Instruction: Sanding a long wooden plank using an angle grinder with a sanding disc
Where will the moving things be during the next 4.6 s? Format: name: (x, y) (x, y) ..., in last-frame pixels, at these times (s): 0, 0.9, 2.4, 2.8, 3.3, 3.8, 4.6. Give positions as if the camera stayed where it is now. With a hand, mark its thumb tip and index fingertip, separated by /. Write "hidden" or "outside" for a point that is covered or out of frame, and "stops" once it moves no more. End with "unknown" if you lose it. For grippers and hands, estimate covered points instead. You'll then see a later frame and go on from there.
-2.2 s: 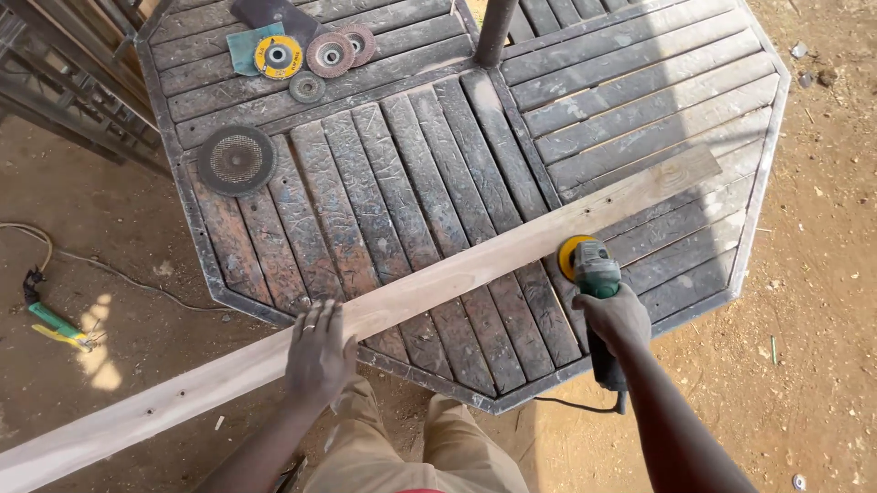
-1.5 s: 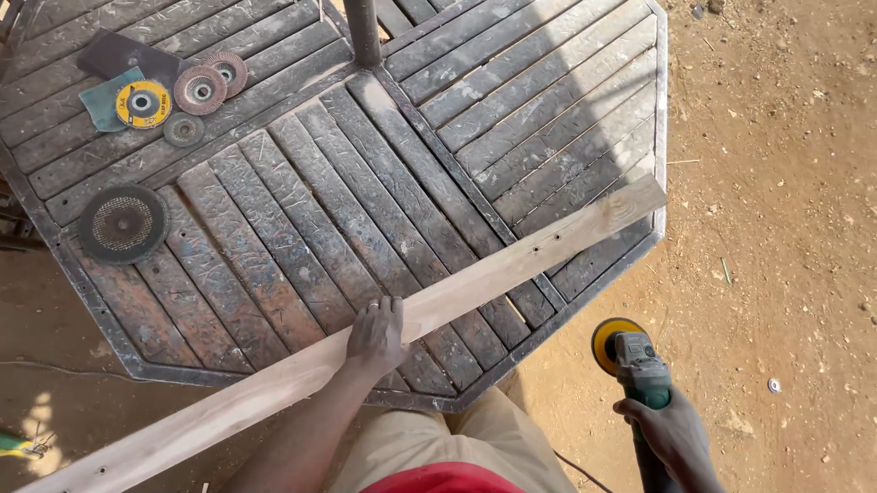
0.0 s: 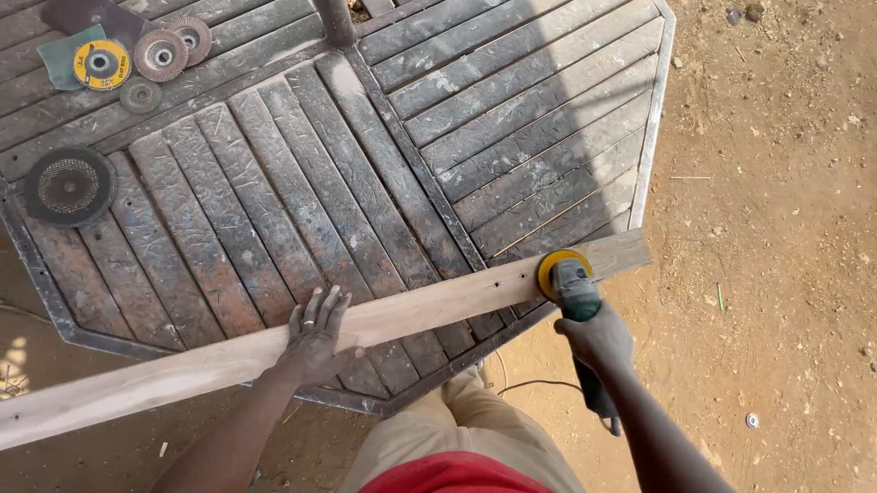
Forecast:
green angle grinder with yellow sanding disc: (580, 308) (460, 349) (518, 342) (679, 294) (659, 295) (616, 294) (645, 283)
right hand: (554, 331)/(586, 320) (450, 366)/(475, 349) (517, 366)/(524, 329) (655, 311)/(672, 307) (635, 313)/(644, 311) (600, 318)/(609, 305) (617, 302)/(625, 304)

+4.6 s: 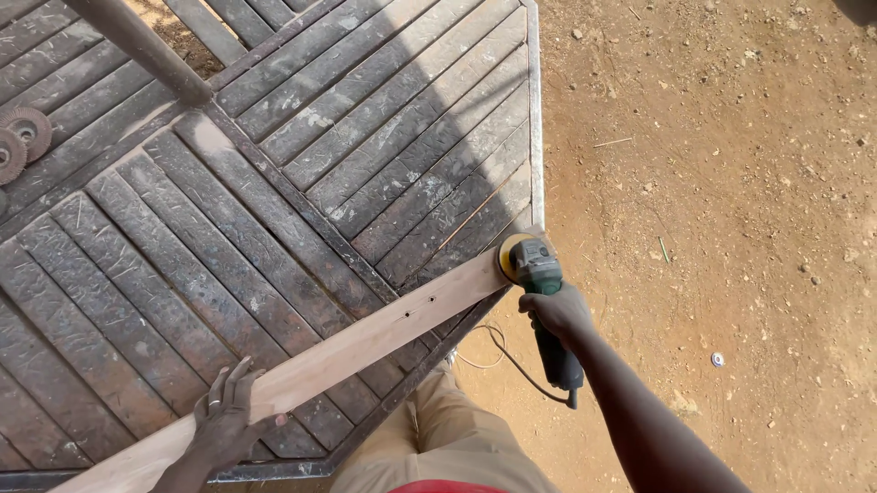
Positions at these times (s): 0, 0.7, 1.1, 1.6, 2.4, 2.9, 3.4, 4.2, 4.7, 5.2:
green angle grinder with yellow sanding disc: (544, 283) (522, 313) (490, 342) (508, 336) (466, 348) (444, 361) (564, 271) (549, 280) (281, 414) (505, 323)
left hand: (283, 415)/(266, 372) (284, 414)/(266, 370) (284, 413)/(265, 369) (284, 414)/(263, 370) (283, 413)/(264, 369) (283, 414)/(265, 368) (284, 414)/(266, 369) (164, 481)/(93, 467) (153, 478)/(99, 464) (164, 475)/(106, 461)
right hand: (521, 309)/(530, 308) (504, 339)/(516, 326) (477, 373)/(483, 351) (489, 363)/(502, 352) (456, 378)/(465, 354) (445, 395)/(452, 362) (543, 294)/(557, 296) (529, 309)/(543, 314) (286, 435)/(301, 405) (488, 350)/(503, 352)

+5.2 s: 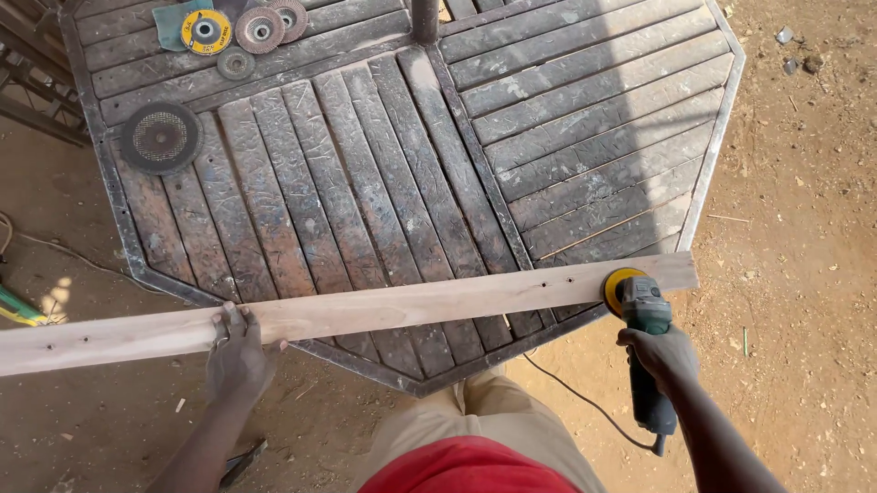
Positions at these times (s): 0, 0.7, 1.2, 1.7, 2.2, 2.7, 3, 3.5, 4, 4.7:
green angle grinder with yellow sanding disc: (648, 323) (598, 327) (504, 351) (633, 326) (524, 344) (736, 311) (627, 309) (438, 325) (516, 327) (391, 318)
left hand: (284, 340)/(245, 308) (297, 336)/(252, 311) (316, 327)/(293, 318) (283, 392)/(281, 401) (370, 349)/(364, 332) (366, 363)/(352, 325) (363, 359)/(355, 321) (273, 362)/(250, 332) (153, 365)/(134, 313) (142, 378)/(147, 325)
right hand: (622, 342)/(634, 350) (579, 355)/(600, 334) (498, 382)/(516, 347) (620, 355)/(628, 340) (520, 376)/(535, 343) (711, 335)/(725, 335) (614, 340)/(632, 320) (430, 358)/(449, 326) (501, 362)/(516, 348) (373, 356)/(397, 332)

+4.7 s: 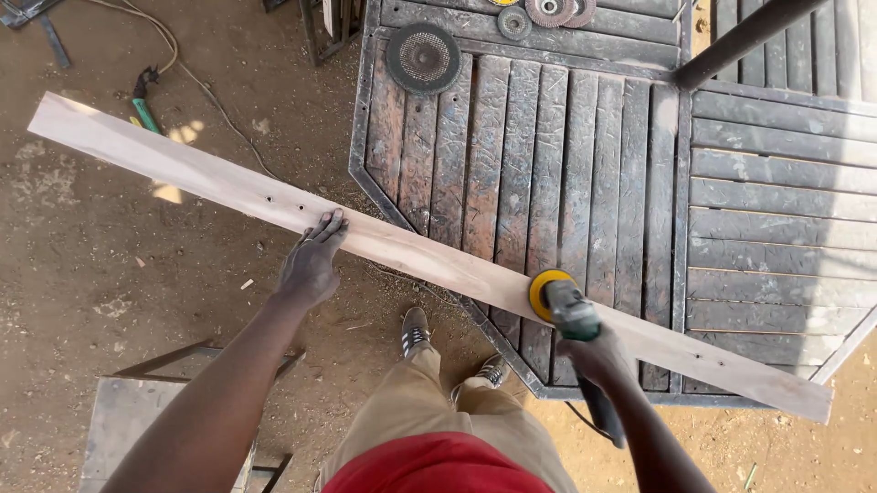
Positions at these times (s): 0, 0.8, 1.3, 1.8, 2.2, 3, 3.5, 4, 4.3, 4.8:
long wooden plank: (482, 279) (491, 286) (497, 286) (527, 281) (610, 276) (592, 303) (602, 305) (678, 321) (677, 326) (651, 320)
green angle grinder with yellow sanding disc: (580, 327) (461, 300) (717, 456) outside outside (755, 441) (750, 438) (737, 433) (689, 408) (483, 360)
left hand: (325, 268)/(347, 224) (311, 258)/(340, 231) (414, 293)/(431, 231) (456, 286)/(470, 248) (568, 292)/(589, 260) (533, 302)/(544, 291) (530, 302)/(520, 279) (607, 323)/(607, 304) (426, 262)/(391, 251) (294, 272)/(304, 275)
right hand: (554, 353)/(571, 340) (450, 324)/(472, 295) (682, 471)/(697, 472) outside outside (729, 452)/(736, 442) (722, 450)/(725, 437) (702, 440)/(706, 447) (657, 418)/(670, 419) (458, 380)/(492, 358)

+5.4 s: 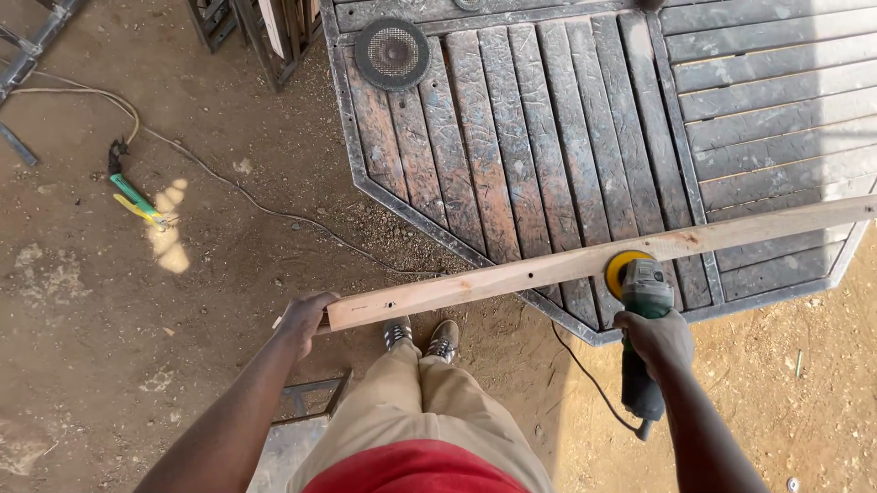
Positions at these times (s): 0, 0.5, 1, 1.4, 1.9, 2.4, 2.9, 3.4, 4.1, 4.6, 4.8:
long wooden plank: (688, 241) (683, 238) (676, 240) (678, 240) (680, 238) (676, 240) (681, 241) (683, 240) (695, 241) (701, 238) (715, 237)
green angle grinder with yellow sanding disc: (647, 307) (414, 342) (415, 346) (429, 350) (424, 362) (402, 361) (414, 358) (450, 348) (544, 346) (668, 286) (700, 282)
left hand: (339, 293)/(337, 294) (340, 293)/(339, 295) (348, 301)/(347, 298) (346, 302)/(347, 299) (349, 301)/(348, 298) (343, 301)/(343, 300) (346, 300)/(344, 300) (351, 331)/(344, 304) (347, 312)/(339, 290) stops
right hand: (619, 321)/(644, 323) (406, 369)/(429, 335) (386, 372)/(427, 349) (400, 374)/(437, 355) (394, 384)/(432, 368) (377, 385)/(410, 366) (389, 381)/(427, 361) (426, 371)/(464, 348) (528, 370)/(549, 346) (647, 309)/(661, 302) (674, 306)/(682, 305)

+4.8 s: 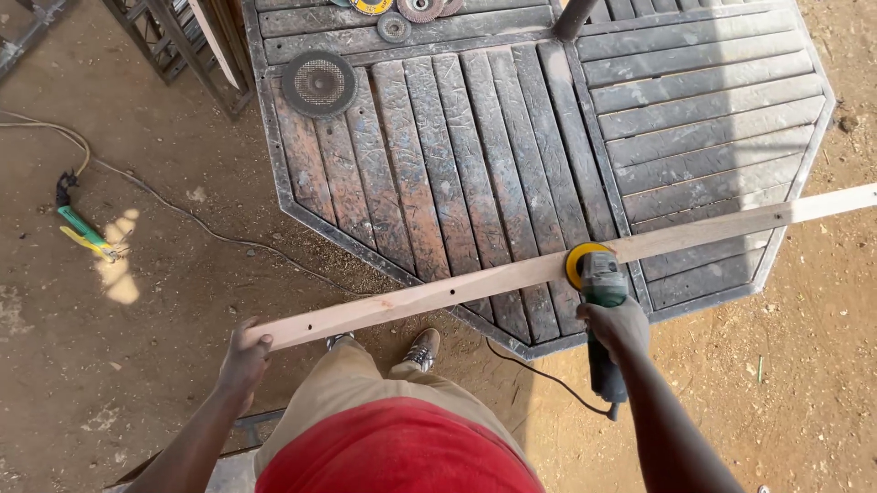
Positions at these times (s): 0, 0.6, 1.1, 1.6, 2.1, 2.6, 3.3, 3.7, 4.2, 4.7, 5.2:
long wooden plank: (619, 251) (622, 249) (606, 252) (608, 252) (613, 251) (609, 252) (608, 255) (614, 251) (608, 254) (607, 253) (579, 258)
green angle grinder with yellow sanding disc: (606, 294) (643, 281) (534, 309) (551, 323) (644, 299) (532, 308) (525, 305) (644, 266) (504, 304) (501, 304) (511, 320)
right hand: (582, 320)/(593, 318) (616, 303)/(627, 306) (521, 332)/(536, 317) (534, 344)/(553, 323) (620, 317)/(638, 315) (524, 331)/(541, 315) (528, 327)/(539, 302) (629, 295)/(641, 289) (502, 331)/(513, 309) (487, 332)/(511, 309) (486, 351)/(513, 331)

